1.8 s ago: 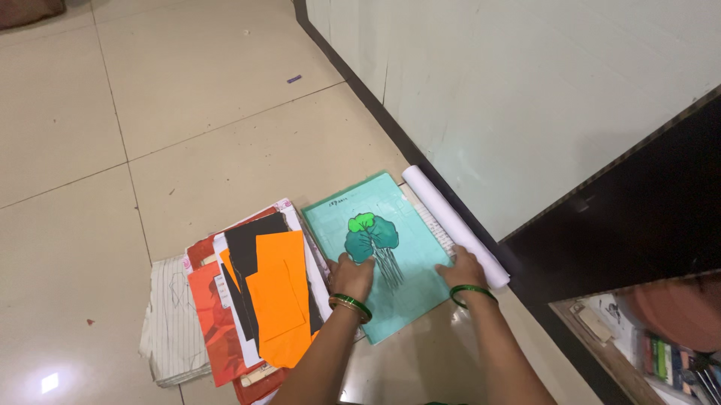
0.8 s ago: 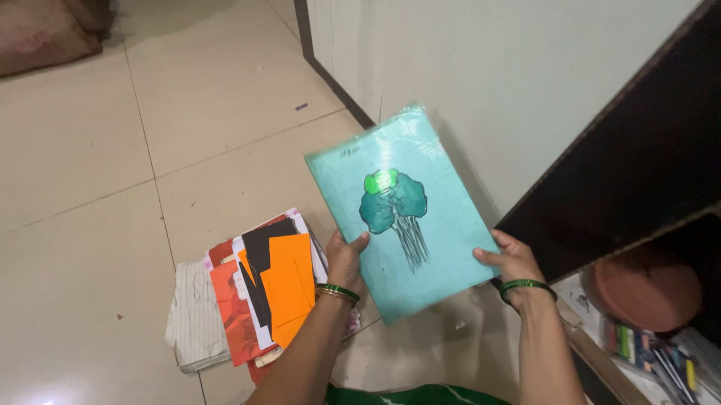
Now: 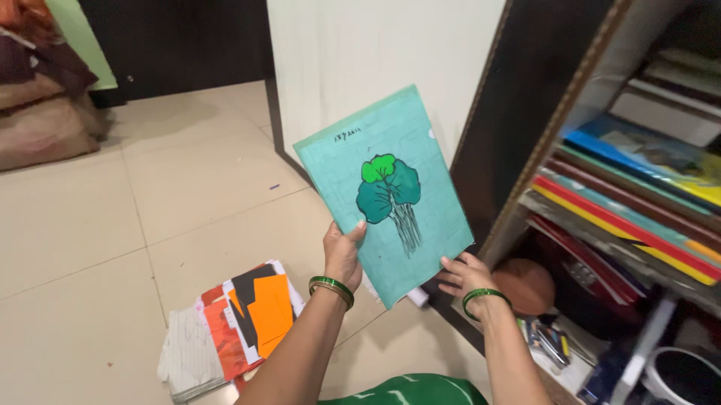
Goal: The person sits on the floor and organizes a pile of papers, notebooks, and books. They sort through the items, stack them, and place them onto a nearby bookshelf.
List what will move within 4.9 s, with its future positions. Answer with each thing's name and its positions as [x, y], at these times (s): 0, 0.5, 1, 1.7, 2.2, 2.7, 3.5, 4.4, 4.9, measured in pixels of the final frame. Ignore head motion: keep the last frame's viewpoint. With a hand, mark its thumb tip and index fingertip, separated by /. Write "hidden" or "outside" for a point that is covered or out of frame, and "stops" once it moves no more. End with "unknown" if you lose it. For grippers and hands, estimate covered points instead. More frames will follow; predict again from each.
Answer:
teal plastic folder with tree drawing: [390, 197] [445, 226] [620, 281] outside outside outside outside outside outside
left hand: [365, 222]/[360, 210] [387, 223]/[389, 207] [470, 222]/[499, 229] outside outside outside outside outside outside
right hand: [443, 258]/[443, 252] [537, 272]/[539, 262] outside outside outside outside outside outside outside

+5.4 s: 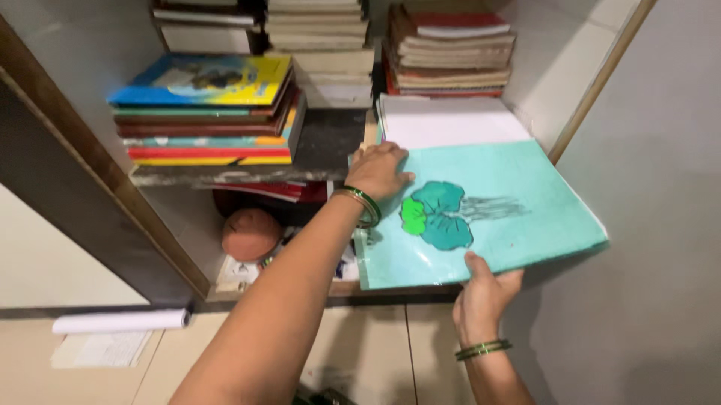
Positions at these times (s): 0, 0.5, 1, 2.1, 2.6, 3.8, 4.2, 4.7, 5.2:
teal plastic folder with tree drawing: [464, 210] [460, 231] [462, 230] [455, 233] [456, 231] [408, 225] [448, 177] [452, 181] [446, 162]
stack of papers with white top sheet: [448, 124] [448, 124] [448, 124] [453, 127] [455, 126] [471, 118] [468, 128] [455, 131] [466, 130]
left hand: [410, 178]/[404, 153] [388, 180]/[401, 150] [414, 164]/[412, 134] [371, 121]/[372, 123] [392, 122]/[386, 118] [422, 68]/[417, 71] [408, 85]/[408, 93] [406, 129]/[392, 116] [417, 106]/[412, 104]
right hand: [468, 254]/[502, 233] [465, 268]/[489, 251] [465, 274]/[490, 256] [463, 281]/[484, 262] [460, 280]/[481, 258] [428, 270]/[445, 246] [449, 192]/[470, 176] [454, 195]/[456, 189] [449, 168]/[451, 168]

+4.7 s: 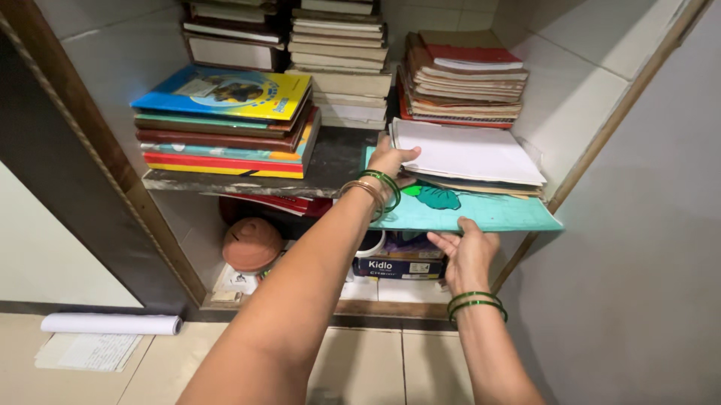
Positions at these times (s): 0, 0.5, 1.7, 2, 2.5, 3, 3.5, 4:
teal plastic folder with tree drawing: [462, 205] [457, 186] [459, 185] [459, 187] [448, 193] [452, 195] [452, 195] hidden
left hand: [419, 150]/[405, 137] [431, 129]/[425, 127] [412, 166]/[399, 155] [399, 189]/[389, 161] [387, 198]/[388, 174] [299, 210]/[297, 189] [88, 293]/[83, 270] outside
right hand: [462, 218]/[463, 212] [458, 192]/[460, 191] [477, 178]/[475, 176] [484, 183]/[488, 189] [475, 192]/[486, 204] [377, 188]/[393, 182] [162, 239]/[174, 224] outside

